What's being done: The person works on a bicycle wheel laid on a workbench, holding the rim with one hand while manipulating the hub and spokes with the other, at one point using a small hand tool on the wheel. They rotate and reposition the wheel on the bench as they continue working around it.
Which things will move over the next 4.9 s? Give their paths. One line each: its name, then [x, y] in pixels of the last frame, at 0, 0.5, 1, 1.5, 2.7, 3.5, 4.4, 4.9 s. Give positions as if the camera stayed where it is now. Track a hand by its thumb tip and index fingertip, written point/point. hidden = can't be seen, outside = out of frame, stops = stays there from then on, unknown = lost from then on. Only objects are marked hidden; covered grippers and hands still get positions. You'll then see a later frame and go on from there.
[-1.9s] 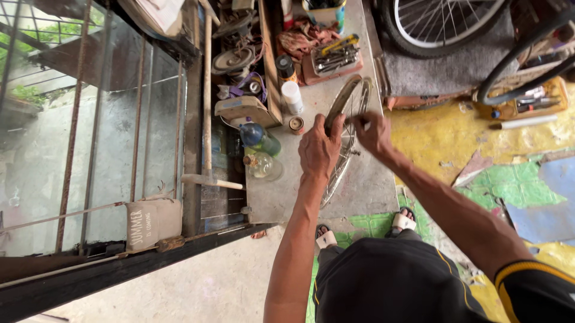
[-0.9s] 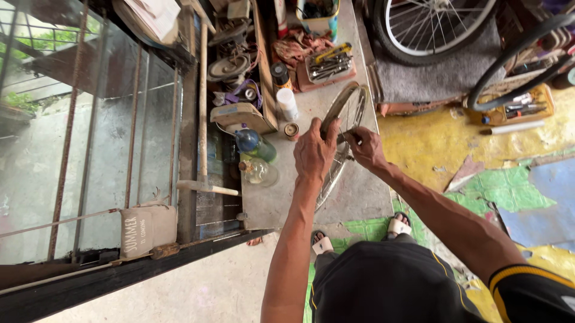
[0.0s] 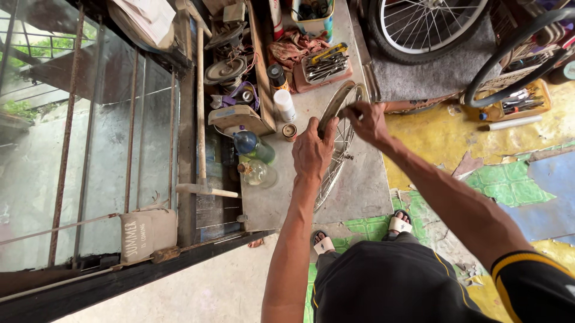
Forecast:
small dark flat scrubbing tool: [345, 112] [341, 138] [342, 134] [344, 111] [347, 112] [343, 132] [348, 114] [346, 105]
right hand: [348, 110]/[345, 113] [343, 135]/[344, 136] [347, 129]/[344, 132] [344, 110]/[344, 115] [352, 109]/[349, 116] [345, 125]/[343, 128] [348, 111]/[346, 114] [349, 102]/[347, 105]

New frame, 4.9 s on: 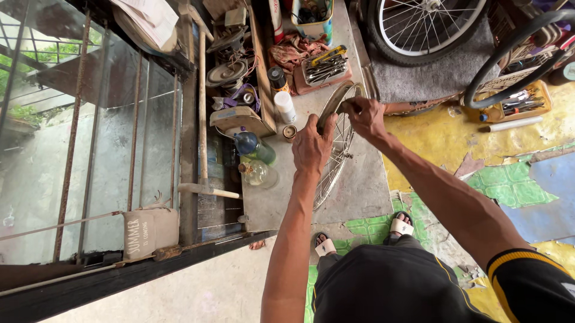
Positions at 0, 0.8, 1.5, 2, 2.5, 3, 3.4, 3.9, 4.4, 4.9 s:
small dark flat scrubbing tool: [344, 107] [342, 115] [340, 129] [340, 123] stops
right hand: [347, 104]/[345, 107] [342, 112]/[340, 112] [339, 129]/[341, 128] [339, 124]/[339, 123] [338, 126]/[336, 122] [337, 131]/[338, 129] [336, 122]/[337, 118] [335, 122]/[336, 121] stops

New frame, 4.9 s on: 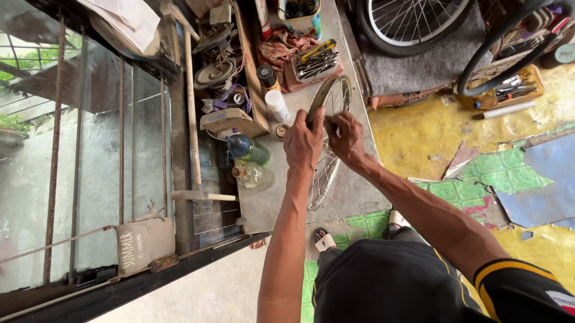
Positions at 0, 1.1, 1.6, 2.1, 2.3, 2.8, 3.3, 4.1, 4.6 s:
small dark flat scrubbing tool: [328, 122] [340, 101] [338, 103] [337, 109] [340, 105] [340, 101] [338, 102] [335, 132] [340, 111]
right hand: [327, 122]/[328, 121] [341, 99]/[343, 105] [340, 99]/[340, 102] [342, 106]/[340, 110] [341, 102]/[341, 107] [343, 97]/[342, 103] [341, 102]/[341, 102] [338, 129]/[338, 131] [339, 109]/[343, 113]

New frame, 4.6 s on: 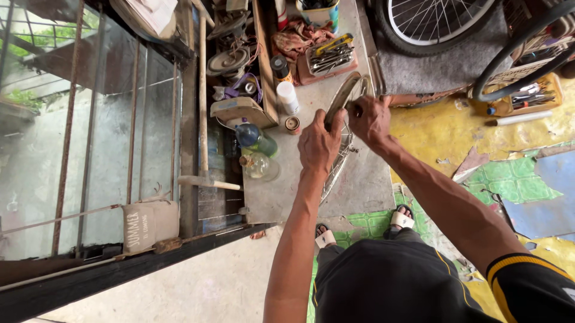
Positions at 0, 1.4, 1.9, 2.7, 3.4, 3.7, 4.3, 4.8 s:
small dark flat scrubbing tool: [350, 107] [358, 113] [349, 118] [346, 127] [341, 115] [341, 121] [362, 142] [349, 134]
right hand: [350, 105]/[354, 109] [361, 115]/[356, 115] [349, 118]/[349, 116] [346, 124]/[346, 124] [340, 118]/[338, 111] [340, 123]/[340, 116] [365, 141]/[363, 135] [349, 135]/[349, 130]

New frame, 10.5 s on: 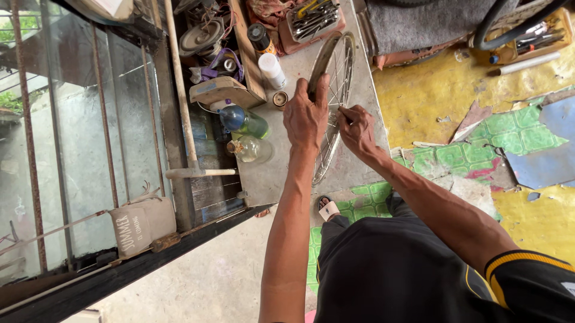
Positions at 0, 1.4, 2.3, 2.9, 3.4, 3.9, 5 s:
small dark flat scrubbing tool: [341, 113] [349, 69] [343, 92] [336, 74] [329, 94] [328, 93] [332, 102]
left hand: [326, 78]/[313, 95] [323, 93]/[310, 107] [325, 88]/[310, 102] [324, 86]/[310, 103] [322, 85]/[309, 102] [324, 86]/[310, 102] [323, 90]/[310, 104]
right hand: [340, 114]/[340, 112] [352, 77]/[345, 70] [338, 89]/[338, 97] [337, 69]/[337, 72] [328, 93]/[325, 88] [332, 94]/[328, 87] [332, 102]/[333, 97]

